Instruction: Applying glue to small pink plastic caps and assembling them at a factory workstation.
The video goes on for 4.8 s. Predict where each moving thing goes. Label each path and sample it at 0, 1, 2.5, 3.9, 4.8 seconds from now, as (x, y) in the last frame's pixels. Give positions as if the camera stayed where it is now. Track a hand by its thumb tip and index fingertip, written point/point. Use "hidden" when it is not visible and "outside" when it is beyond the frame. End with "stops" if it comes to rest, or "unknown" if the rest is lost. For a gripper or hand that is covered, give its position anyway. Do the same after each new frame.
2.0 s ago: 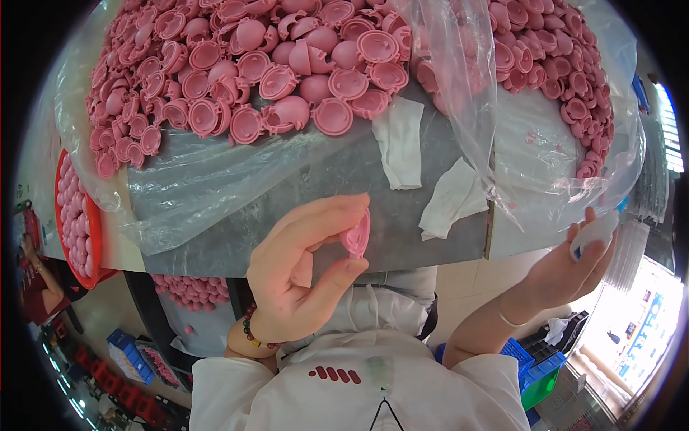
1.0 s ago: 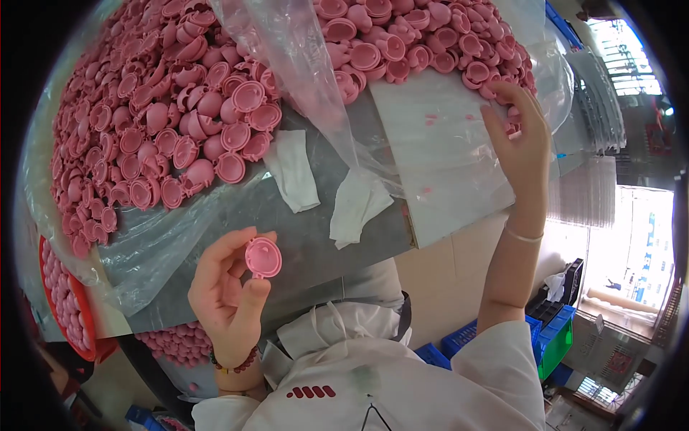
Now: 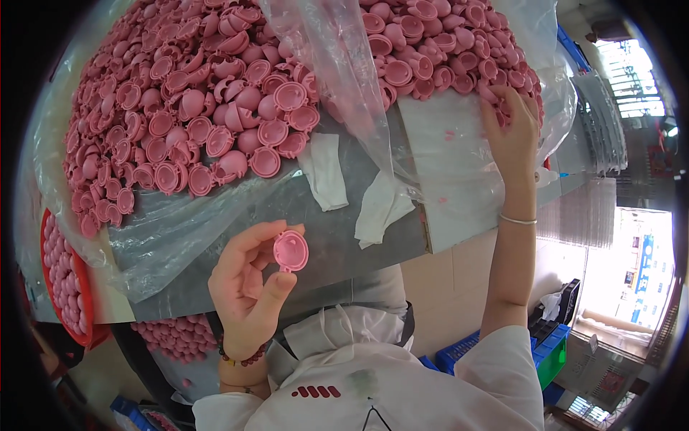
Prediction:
pink rimmed half-shell cap: (290, 251) (272, 251) (284, 270) (355, 311) (336, 314)
pink domed cap with nubs: (503, 111) (316, 236) (292, 268) (358, 313) (340, 316)
left hand: (296, 274)/(275, 223) (278, 277)/(248, 220) (290, 296)/(283, 242) (367, 335)/(313, 290) (343, 351)/(320, 296)
right hand: (486, 104)/(496, 95) (331, 258)/(323, 222) (294, 259)/(281, 252) (401, 329)/(330, 309) (347, 328)/(338, 297)

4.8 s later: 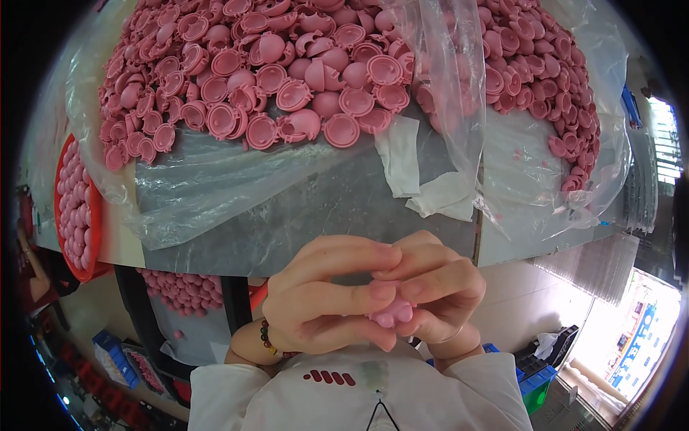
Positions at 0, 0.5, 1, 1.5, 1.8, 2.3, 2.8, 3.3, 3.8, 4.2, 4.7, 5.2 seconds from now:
glue bottle with blue needle tip: (587, 222) (587, 222) (587, 222) (583, 220) (598, 233) (600, 251) (577, 256) (475, 291) (444, 243) (484, 264) (467, 260) (477, 255)
pink rimmed half-shell cap: (392, 310) (392, 297) (366, 276) (228, 272) (72, 217) hidden hidden hidden hidden hidden hidden hidden
pink domed cap with nubs: (393, 312) (393, 299) (367, 275) (227, 271) (72, 217) hidden hidden hidden hidden hidden hidden hidden
pink rimmed half-shell cap: (148, 150) (148, 150) (148, 150) (148, 150) (148, 150) (148, 150) (148, 150) (342, 249) (360, 255) (361, 241) stops
left hand: (386, 350)/(383, 289) (395, 319)/(385, 265) (370, 316)/(362, 243) (235, 306)/(228, 226) (74, 212)/(65, 208) (82, 182)/(78, 167) (140, 169)/(129, 160) (336, 276)/(334, 241) (370, 289)/(363, 223) (351, 272)/(353, 202) stops
right hand: (400, 327)/(400, 293) (390, 317)/(401, 281) (512, 344)/(539, 245) (580, 211)/(588, 208) (591, 221)/(591, 219) (606, 243)/(606, 226) (585, 258)/(583, 230) (476, 319)/(444, 267) (454, 263)/(427, 219) (506, 316)/(454, 243) (496, 338)/(428, 246) (499, 335)/(435, 238)

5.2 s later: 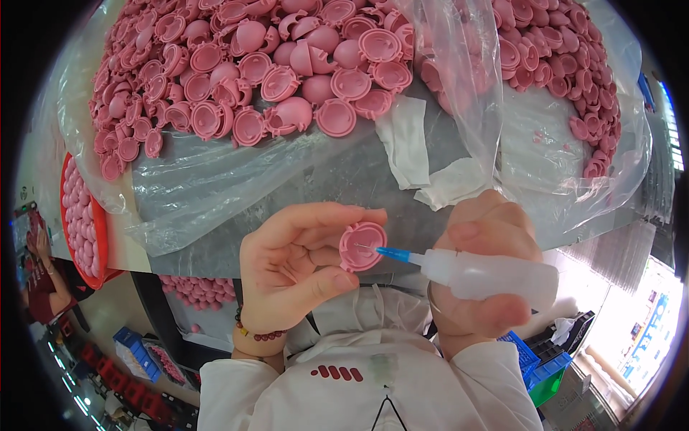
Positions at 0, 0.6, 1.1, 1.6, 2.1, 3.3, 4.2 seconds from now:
glue bottle with blue needle tip: (490, 277) (494, 272) (483, 269) (492, 285) (476, 285) (609, 200) (614, 208)
pink rimmed half-shell cap: (363, 246) (361, 244) (361, 240) (352, 236) hidden (342, 244) (340, 230)
left hand: (352, 279)/(349, 205) (355, 275)/(339, 197) (359, 274)/(350, 209) (356, 273)/(335, 213) unknown
right hand: (509, 364)/(443, 242) (519, 352)/(457, 230) (504, 342)/(460, 230) (511, 348)/(462, 248) (455, 330)/(437, 244) (614, 203)/(626, 205) (442, 257)/(432, 251)

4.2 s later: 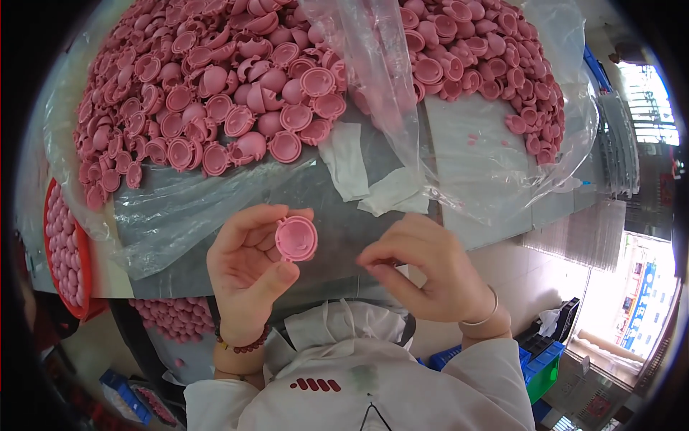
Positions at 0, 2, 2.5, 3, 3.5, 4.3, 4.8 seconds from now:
pink rimmed half-shell cap: (296, 238) (310, 264) (323, 275) (335, 288) (324, 286) (323, 266) (317, 261)
pink domed cap with nubs: (379, 262) (317, 264) (323, 272) (335, 286) (324, 285) (324, 265) (319, 259)
crumpled white tissue: (395, 193) (395, 193) (395, 193) (395, 193) (395, 193) (329, 274) (319, 274)
left hand: (294, 269)/(278, 207) (312, 296)/(310, 239) (289, 272)/(331, 232) (315, 325)/(337, 253) (323, 325)/(329, 253) (337, 285)/(324, 245) (333, 293)/(317, 245)
right hand: (392, 257)/(381, 251) (312, 256)/(310, 255) (299, 292)/(308, 246) (315, 322)/(321, 256) (343, 300)/(358, 227) (344, 287)/(323, 286) (346, 278)/(333, 276)

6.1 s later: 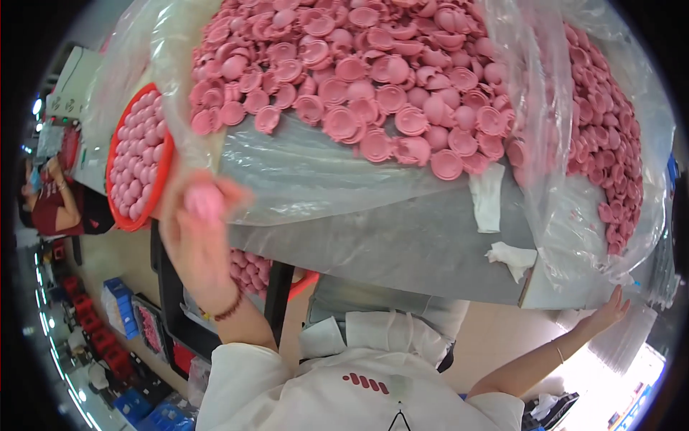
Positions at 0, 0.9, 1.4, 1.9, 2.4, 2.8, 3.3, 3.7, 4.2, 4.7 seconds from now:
glue bottle with blue needle tip: (621, 279) (621, 306) (590, 317) (503, 296) (563, 274) (538, 289) (534, 286) (541, 284) (548, 282) (542, 281)
pink rimmed half-shell cap: (267, 119) (267, 119) (351, 219) (450, 283) (444, 265) stops
left hand: (190, 203)/(208, 173) (163, 123)/(157, 104) (339, 225)/(333, 214) (441, 307)/(447, 257) (440, 290)/(440, 234) (434, 289)/(449, 231) (436, 291)/(447, 230) (434, 292)/(447, 232) stops
right hand: (620, 287)/(628, 300) (622, 309)/(627, 291) (581, 331)/(570, 290) (499, 312)/(479, 275) (549, 314)/(537, 240) (529, 342)/(506, 277) (542, 347)/(504, 275) (549, 348)/(512, 269) (549, 337)/(520, 272) (556, 347)/(526, 278)

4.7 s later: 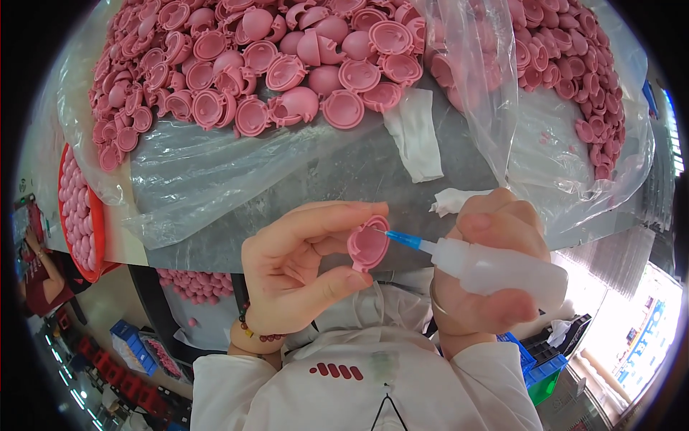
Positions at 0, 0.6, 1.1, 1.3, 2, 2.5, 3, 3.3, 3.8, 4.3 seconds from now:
glue bottle with blue needle tip: (500, 272) (513, 284) (493, 285) (492, 286) (595, 247) (620, 212) stops
pink rimmed half-shell cap: (368, 244) (354, 237) (354, 238) (354, 238) (356, 235) (335, 230) (308, 211) (310, 204) (340, 212) (378, 243)
pink domed cap with nubs: hidden hidden hidden hidden hidden hidden (606, 163) (416, 274) (388, 222) (384, 252)
left hand: (364, 281)/(359, 209) (356, 279)/(334, 212) unknown
right hand: (540, 348)/(486, 247) (540, 362)/(481, 255) (514, 375)/(452, 256) (515, 372)/(449, 256) (606, 283)/(607, 233) (612, 207)/(624, 210) (600, 160)/(609, 156) (442, 267)/(439, 252) (398, 240)/(405, 200) (389, 277)/(399, 230)

